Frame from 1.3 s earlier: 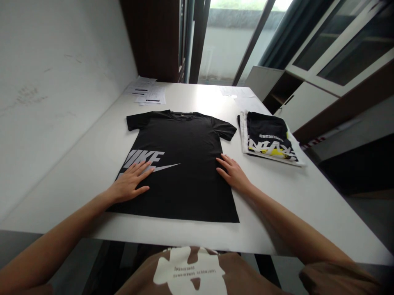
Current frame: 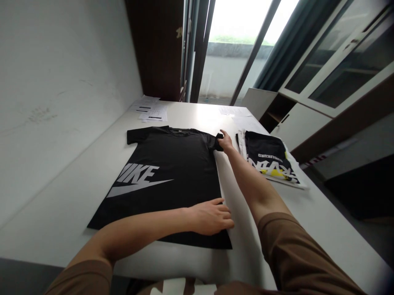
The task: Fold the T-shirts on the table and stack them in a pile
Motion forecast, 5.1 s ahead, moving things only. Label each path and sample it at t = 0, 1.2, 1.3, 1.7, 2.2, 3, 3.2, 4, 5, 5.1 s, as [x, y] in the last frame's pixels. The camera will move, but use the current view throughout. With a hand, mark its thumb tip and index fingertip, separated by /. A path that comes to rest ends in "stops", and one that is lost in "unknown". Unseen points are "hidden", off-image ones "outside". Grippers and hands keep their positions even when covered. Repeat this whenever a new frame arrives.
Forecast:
black Nike T-shirt: [171, 178] [151, 177] [152, 176] [155, 177] [157, 177] [159, 177] [159, 177] [159, 177] [172, 187] [172, 186]
left hand: [225, 227]/[227, 227] [174, 227]/[182, 224] [173, 227]/[181, 226] [167, 228]/[179, 224] [167, 242]/[183, 233] [169, 238]/[183, 215] [167, 227]/[181, 206] [164, 191]/[169, 180] [134, 231]/[142, 204] [131, 224]/[139, 198]
right hand: [218, 139]/[220, 131] [179, 124]/[178, 118] [176, 125]/[175, 120] [166, 136]/[165, 131] [183, 136]/[185, 134] [181, 143]/[183, 136] [176, 156]/[177, 147] [194, 165]/[191, 156] [150, 130]/[149, 127] [157, 122]/[157, 119]

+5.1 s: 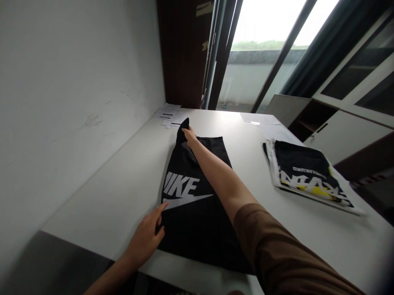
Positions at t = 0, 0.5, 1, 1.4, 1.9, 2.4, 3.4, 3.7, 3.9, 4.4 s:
black Nike T-shirt: [199, 193] [214, 191] stops
left hand: [160, 226]/[167, 202] [193, 237]/[217, 218] [225, 244]/[247, 235] [222, 236]/[233, 219] [223, 235]/[225, 206] [223, 237]/[227, 211] [223, 237]/[227, 211] [223, 236]/[227, 209] [224, 235]/[228, 209] [223, 241]/[230, 216]
right hand: [183, 129]/[182, 127] [221, 138]/[222, 138] [222, 144]/[222, 143] [221, 151]/[222, 148] [218, 149]/[219, 147] [206, 154]/[207, 150] [208, 144]/[209, 140] [212, 142]/[212, 140] [206, 146]/[206, 141] [215, 154]/[213, 149]

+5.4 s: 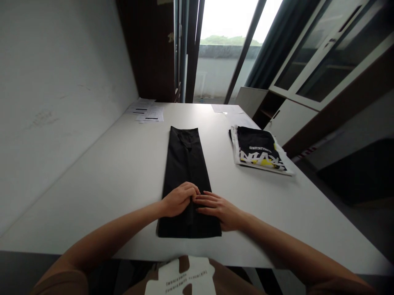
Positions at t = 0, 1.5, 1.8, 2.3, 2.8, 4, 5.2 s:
black Nike T-shirt: [187, 173] [184, 189] [186, 179] [184, 168] [183, 163] [186, 160] [186, 160]
left hand: [188, 199]/[194, 204] [164, 218]/[171, 220] [169, 154]/[173, 160] [178, 145]/[177, 144] [172, 141]/[171, 140] [190, 191]/[199, 181] [188, 180]/[191, 167]
right hand: [211, 223]/[195, 213] [210, 217]/[201, 217] [201, 155]/[199, 158] [196, 147]/[196, 144] [196, 141]/[196, 137] [182, 151]/[181, 144] [186, 153]/[185, 147]

